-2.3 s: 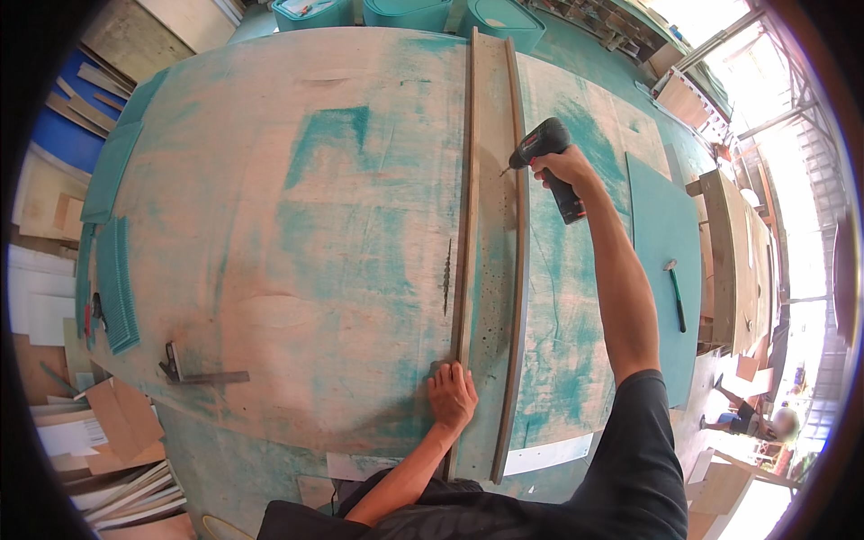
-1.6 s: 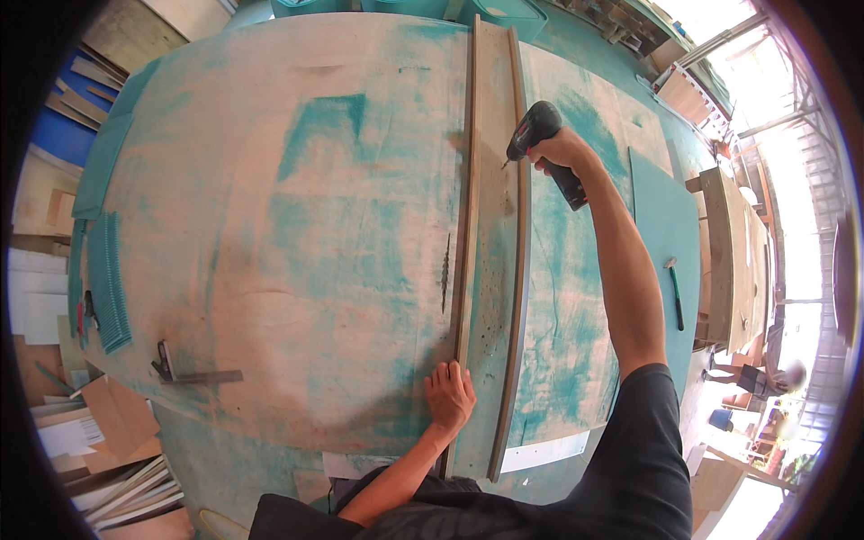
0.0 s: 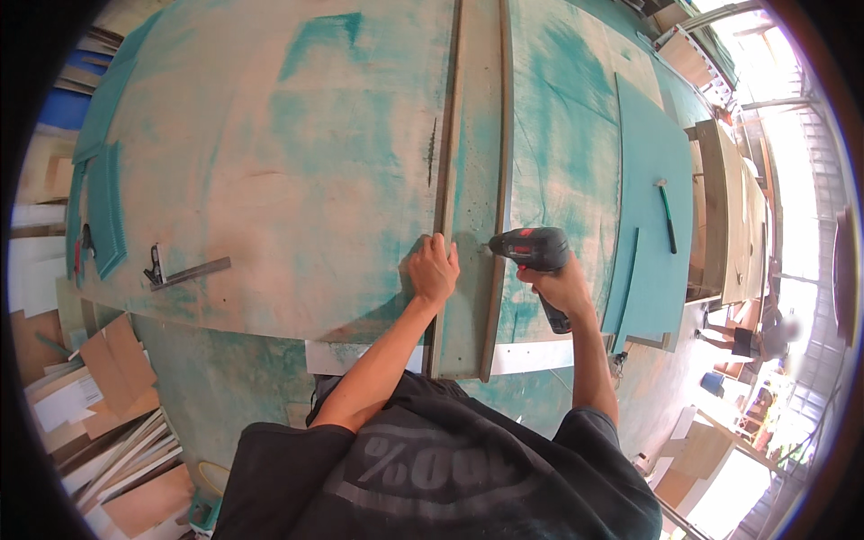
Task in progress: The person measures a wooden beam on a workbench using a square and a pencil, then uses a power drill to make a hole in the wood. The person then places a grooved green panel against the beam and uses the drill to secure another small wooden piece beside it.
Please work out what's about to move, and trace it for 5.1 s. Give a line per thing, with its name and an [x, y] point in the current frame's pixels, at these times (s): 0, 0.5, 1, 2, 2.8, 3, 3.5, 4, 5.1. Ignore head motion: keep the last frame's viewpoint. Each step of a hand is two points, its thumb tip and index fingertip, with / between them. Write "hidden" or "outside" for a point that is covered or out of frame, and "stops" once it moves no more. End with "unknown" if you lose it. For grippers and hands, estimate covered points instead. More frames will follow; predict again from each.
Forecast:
black cordless drill: [543, 263] [537, 274] [538, 273] [531, 270] [597, 271] [592, 263] [595, 276] stops
metal combination square: [178, 275] [178, 275] [178, 275] [178, 275] [178, 275] [178, 275] [178, 275] [171, 248] [139, 270]
left hand: [454, 245]/[441, 245] [455, 242]/[442, 242] [455, 241]/[442, 240] [455, 244]/[443, 244] [337, 299]/[332, 301] [258, 345]/[260, 352] [207, 272]/[194, 257] [177, 236]/[165, 238] [167, 254]/[162, 246]
right hand: [524, 273]/[526, 260] [519, 281]/[521, 272] [521, 282]/[523, 272] [517, 280]/[520, 266] [594, 273]/[607, 252] [589, 271]/[615, 251] [573, 306]/[584, 292] [391, 445]/[400, 436] [302, 300]/[298, 283]

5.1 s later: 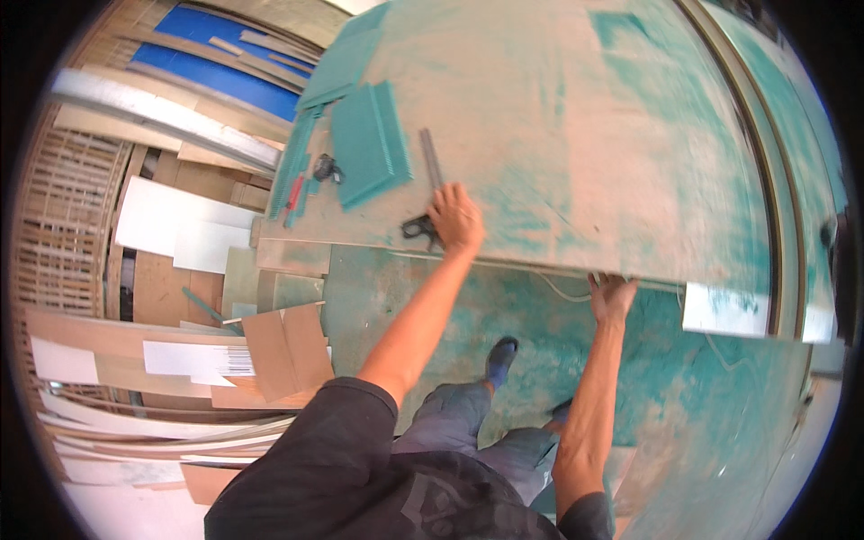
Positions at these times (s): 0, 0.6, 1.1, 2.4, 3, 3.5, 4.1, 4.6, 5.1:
grooved green panel: [370, 142] [370, 142] [370, 142] [371, 185] [398, 242] [526, 279] [594, 261] [644, 271] [745, 267]
left hand: [467, 197]/[460, 186] [486, 207]/[475, 193] [445, 187]/[421, 184] [376, 224]/[384, 229] [381, 300]/[388, 298] [461, 320]/[474, 313] [516, 295]/[520, 276] [546, 241]/[544, 221] [722, 169]/[713, 159]
right hand: [638, 269]/[618, 259] [627, 278]/[632, 275] [571, 404]/[575, 402] [517, 327]/[517, 325] [439, 243]/[439, 244] [564, 307]/[568, 290] [635, 281]/[630, 279] [701, 321]/[698, 314] [715, 346]/[711, 345]

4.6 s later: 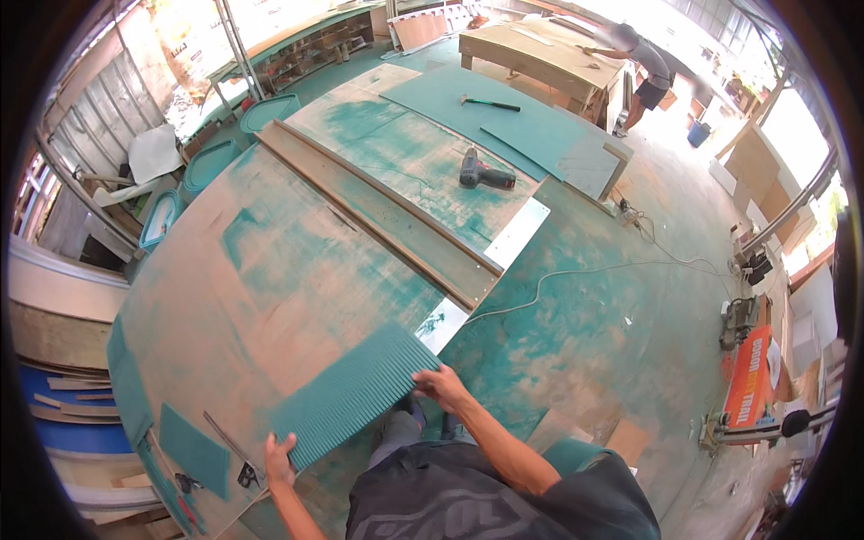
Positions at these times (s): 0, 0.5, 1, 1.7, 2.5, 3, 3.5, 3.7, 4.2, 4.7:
grooved green panel: [351, 394] [411, 306] [397, 289] [389, 299] [398, 291] [396, 290] [385, 277] stops
flat green push stick: [522, 153] [522, 153] [522, 153] [513, 147] [407, 228] [402, 257] [395, 249] [390, 245] stops
left hand: [294, 436]/[287, 424] [352, 265]/[346, 261] [387, 298]/[371, 303] [384, 312]/[367, 305] [396, 296]/[378, 291] [411, 292]/[387, 286] [398, 279]/[373, 273] [397, 278]/[372, 272] [395, 277]/[371, 270] [391, 273]/[368, 268]
right hand: [412, 373]/[413, 366] [445, 364]/[445, 364] [436, 351]/[428, 359] [538, 172]/[548, 164] [453, 272]/[449, 246] [446, 285]/[434, 265] [434, 272]/[423, 255] [428, 269]/[418, 252] [424, 265]/[413, 248] [422, 263]/[411, 247]

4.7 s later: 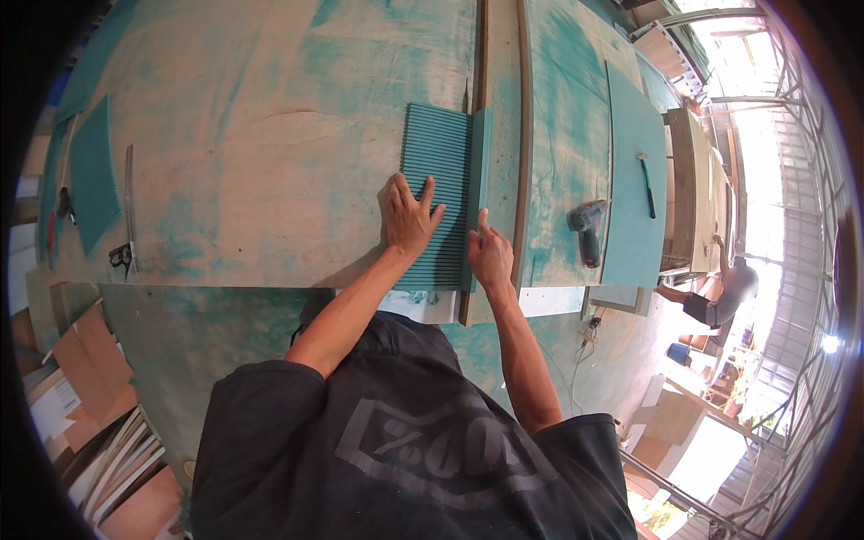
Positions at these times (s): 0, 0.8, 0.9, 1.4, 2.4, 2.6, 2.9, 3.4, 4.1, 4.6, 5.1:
grooved green panel: [435, 196] [436, 175] [436, 171] [437, 162] [441, 133] [442, 129] [441, 124] [441, 116] stops
flat green push stick: [479, 189] [483, 166] [484, 161] [482, 150] [486, 119] [487, 114] [487, 108] [486, 100] [485, 93] [485, 103] [487, 100]
left hand: [442, 204]/[430, 175] [442, 183]/[430, 155] [442, 180]/[431, 153] [445, 168]/[434, 140] [446, 139]/[435, 113] [446, 135]/[436, 108] [447, 130]/[437, 104] [447, 120]/[437, 95] [446, 111]/[437, 87] [443, 103]/[437, 86] [446, 73]/[452, 63]
right hand: [474, 234]/[483, 209] [476, 211]/[485, 187] [476, 207]/[485, 184] [477, 194]/[486, 171] [480, 159]/[489, 139] [480, 154]/[489, 134] [480, 148]/[489, 128] [481, 136]/[489, 117] [480, 133]/[489, 114] [481, 145]/[495, 121] [478, 166]/[490, 139]

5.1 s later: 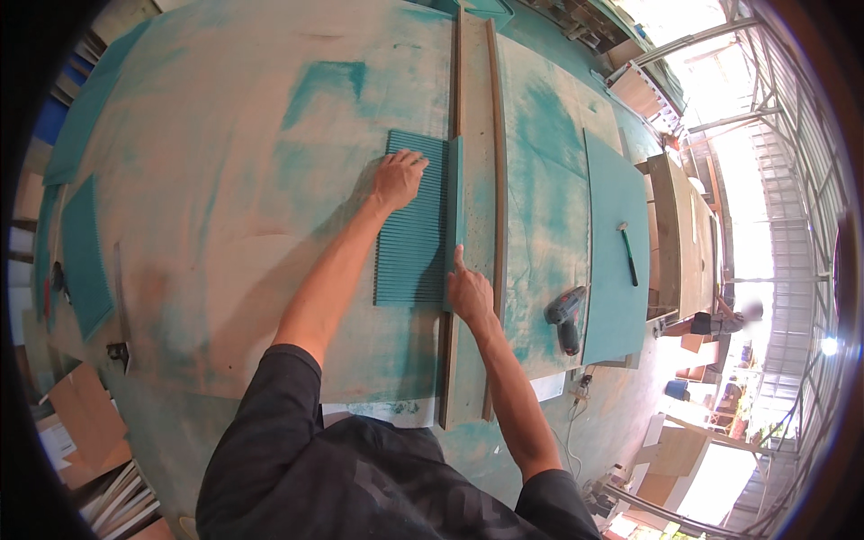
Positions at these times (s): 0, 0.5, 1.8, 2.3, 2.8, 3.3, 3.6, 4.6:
grooved green panel: [413, 219] [411, 221] [412, 197] [413, 185] [415, 171] [419, 146] [405, 112] [354, 113]
flat green push stick: [455, 220] [454, 221] [455, 195] [456, 180] [456, 168] [457, 138] [463, 97] [513, 264]
left hand: [417, 174]/[423, 161] [441, 176]/[442, 156] [443, 152]/[444, 135] [445, 141]/[445, 125] [446, 129]/[446, 114] [447, 103]/[449, 92] [423, 80]/[425, 68] [442, 121]/[431, 123]
right hand: [451, 276]/[463, 245] [451, 281]/[461, 248] [455, 249]/[463, 220] [457, 232]/[465, 204] [458, 216]/[467, 191] [461, 183]/[468, 157] [467, 125]/[476, 108] [511, 314]/[510, 308]

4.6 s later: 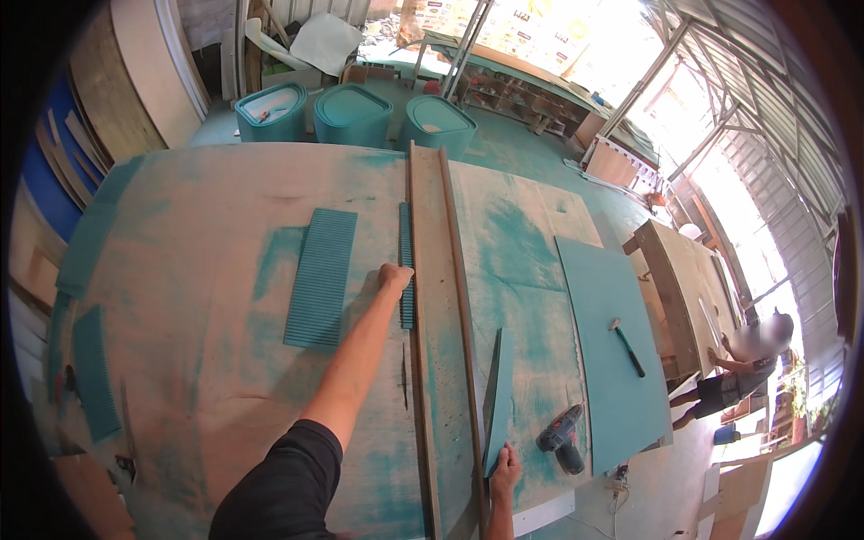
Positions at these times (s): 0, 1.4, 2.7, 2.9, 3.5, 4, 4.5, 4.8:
grooved green panel: [321, 277] [321, 277] [360, 484] [369, 486] [396, 482] stops
flat green push stick: [501, 400] [502, 395] [470, 499] [448, 506] [432, 491] [426, 472] stops
narrow grooved green strip: [406, 265] [175, 371] stops
left hand: [409, 270]/[400, 274] [196, 352]/[177, 339] outside/[352, 519] outside/[367, 520] [397, 500]/[367, 477] [398, 494]/[369, 464] [402, 496]/[392, 459] [406, 490]/[396, 463]
right hand: [505, 449]/[504, 442] [498, 438]/[499, 440] outside/[466, 538] outside outside/[447, 533] [430, 530]/[440, 510] [434, 524]/[443, 498] [437, 523]/[445, 492]

